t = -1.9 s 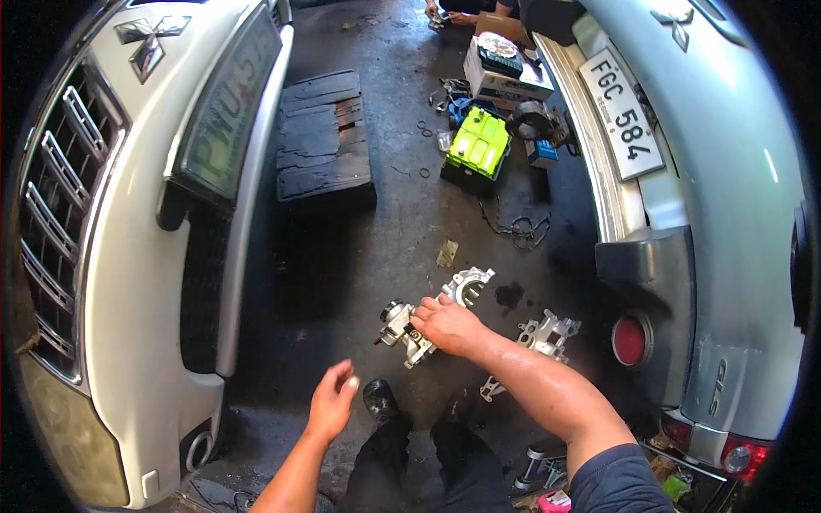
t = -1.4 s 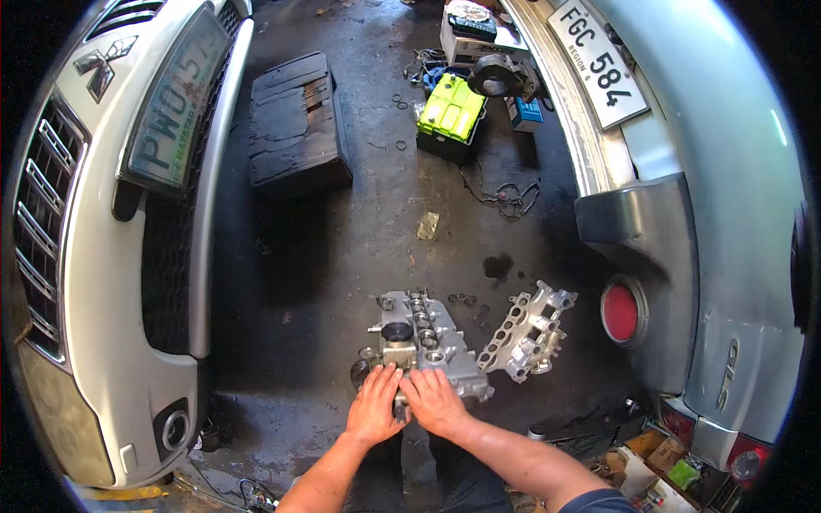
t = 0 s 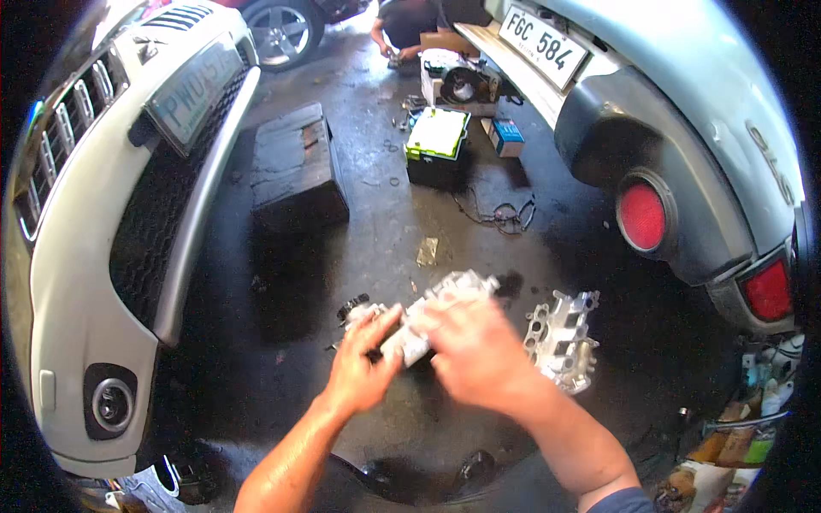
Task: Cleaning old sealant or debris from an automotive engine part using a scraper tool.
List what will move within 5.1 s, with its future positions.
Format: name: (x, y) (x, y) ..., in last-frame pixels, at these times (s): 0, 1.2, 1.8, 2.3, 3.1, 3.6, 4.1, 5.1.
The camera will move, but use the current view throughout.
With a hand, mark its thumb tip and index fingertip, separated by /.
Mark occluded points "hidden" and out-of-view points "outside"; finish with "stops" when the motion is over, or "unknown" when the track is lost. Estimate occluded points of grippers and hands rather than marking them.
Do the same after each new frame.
aluminum engine valve cover: (417, 321) (361, 348) (353, 351) (356, 348) (354, 354) (355, 341) (352, 346) (349, 349)
left hand: (397, 353)/(397, 310) (302, 383)/(300, 345) (305, 386)/(303, 347) (313, 383)/(313, 345) (311, 386)/(311, 348) (300, 383)/(300, 345) (298, 381)/(297, 344) (308, 384)/(307, 346)
right hand: (436, 353)/(426, 320) (322, 295)/(316, 297) (313, 307)/(313, 316) (335, 301)/(331, 303) (339, 303)/(338, 309) (466, 248)/(465, 238) (332, 299)/(326, 300) (332, 308)/(323, 302)

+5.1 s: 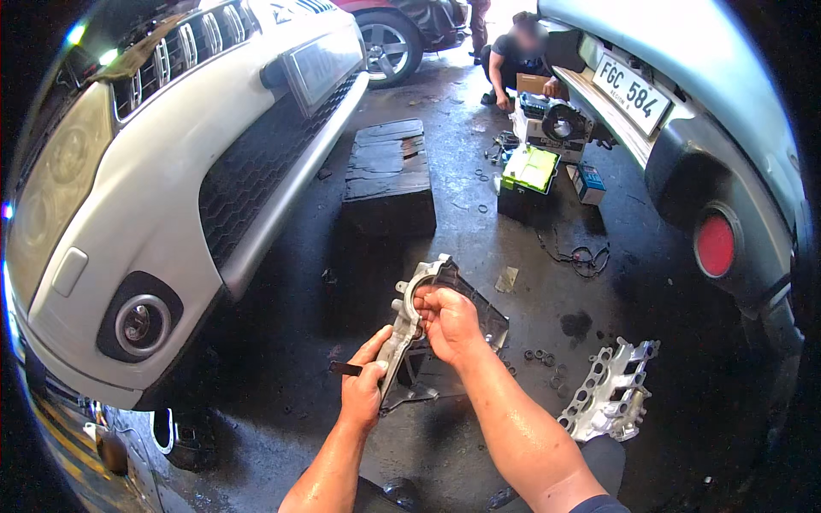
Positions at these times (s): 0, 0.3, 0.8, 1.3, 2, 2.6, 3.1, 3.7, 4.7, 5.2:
aluminum engine valve cover: (436, 341) (434, 339) (427, 327) (418, 334) stops
left hand: (382, 369)/(390, 330) (375, 368)/(385, 331) (367, 351)/(370, 316) (351, 350)/(349, 321) stops
right hand: (427, 297)/(419, 289) (528, 288)/(529, 294) (462, 353)/(458, 347) (391, 391)/(391, 386) (381, 395)/(385, 395) stops

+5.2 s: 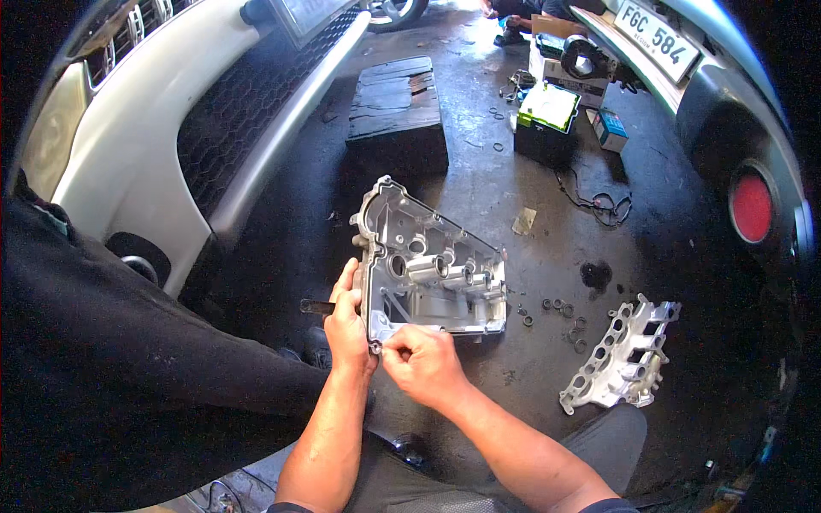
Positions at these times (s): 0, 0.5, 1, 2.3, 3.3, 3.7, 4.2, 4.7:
aluminum engine valve cover: (427, 269) (427, 271) (426, 271) (427, 270) (437, 283) stops
left hand: (357, 292)/(357, 261) (358, 292)/(360, 263) (358, 293)/(359, 262) (374, 290)/(375, 256) (353, 303)/(355, 268) (359, 312)/(364, 271) (365, 315)/(372, 270) (362, 314)/(370, 271)
right hand: (391, 345)/(395, 345) (395, 354)/(398, 339) (398, 367)/(400, 361) (390, 356)/(400, 359) (463, 310)/(462, 299) (450, 289)/(445, 293) stops

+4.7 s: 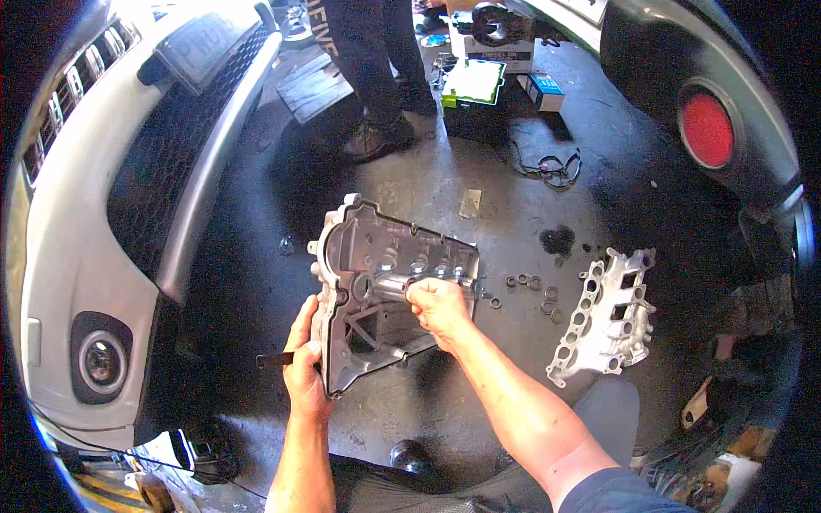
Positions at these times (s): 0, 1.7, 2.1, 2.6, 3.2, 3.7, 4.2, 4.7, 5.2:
left hand: (316, 346)/(316, 299) (312, 337)/(310, 293) (304, 334)/(299, 293) (294, 336)/(291, 295) (279, 332)/(284, 300) (281, 335)/(281, 299) (284, 334)/(284, 297) stops
right hand: (407, 297)/(405, 300) (496, 296)/(495, 285) (487, 295)/(484, 293) (466, 359)/(472, 327) (408, 384)/(431, 337) (375, 406)/(367, 381) (406, 353)/(408, 350) (423, 344)/(426, 342) (442, 317)/(442, 319)

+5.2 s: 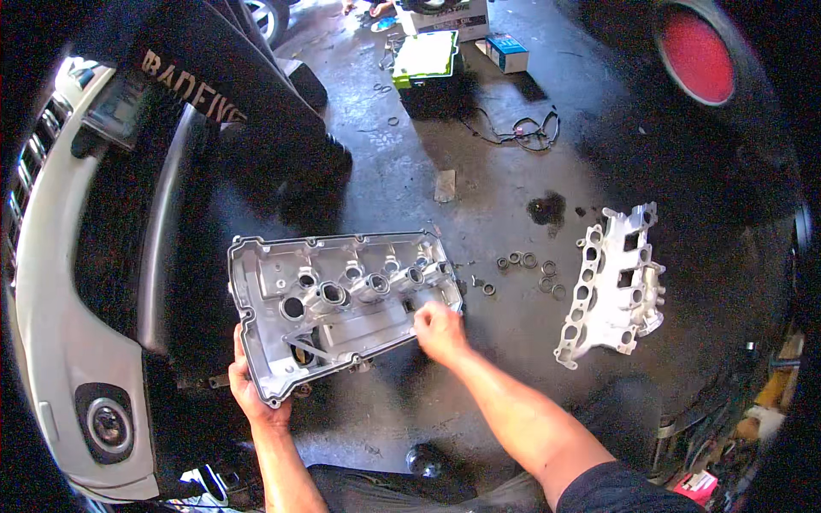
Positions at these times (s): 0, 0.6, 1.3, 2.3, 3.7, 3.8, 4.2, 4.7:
aluminum engine valve cover: (340, 308) (331, 307) (327, 310) (342, 309) (361, 286) (360, 291) (369, 309) (366, 308)
left hand: (244, 357)/(247, 321) (251, 363)/(248, 326) (250, 366)/(247, 328) (261, 373)/(258, 329) (279, 366)/(290, 312) (271, 367)/(284, 311) (276, 374)/(284, 319) (276, 371)/(284, 318)
right hand: (418, 314)/(420, 316) (384, 229)/(382, 231) (382, 231)/(382, 232) (403, 231)/(404, 230) (442, 239)/(445, 234) (445, 232)/(449, 227) (453, 226)/(449, 226) (424, 235)/(423, 233)

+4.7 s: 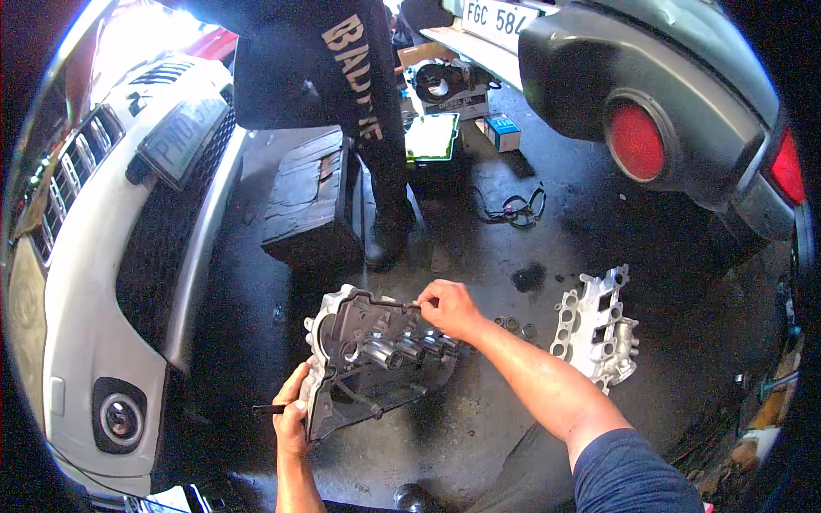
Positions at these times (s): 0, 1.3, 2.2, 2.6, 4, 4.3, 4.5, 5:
aluminum engine valve cover: (376, 359) (375, 353) (366, 351) (375, 340) hidden (385, 316) (367, 308) (380, 287)
left hand: (301, 404)/(306, 364) (302, 402)/(314, 357) (321, 396)/(327, 360) (322, 397)/(331, 357) unknown
right hand: (422, 304)/(421, 303) (409, 301)/(412, 303) (416, 295)/(417, 295) (424, 299)/(427, 297) (579, 440)/(586, 436) (564, 431)/(562, 414) (418, 292)/(397, 259) (362, 234)/(368, 216)

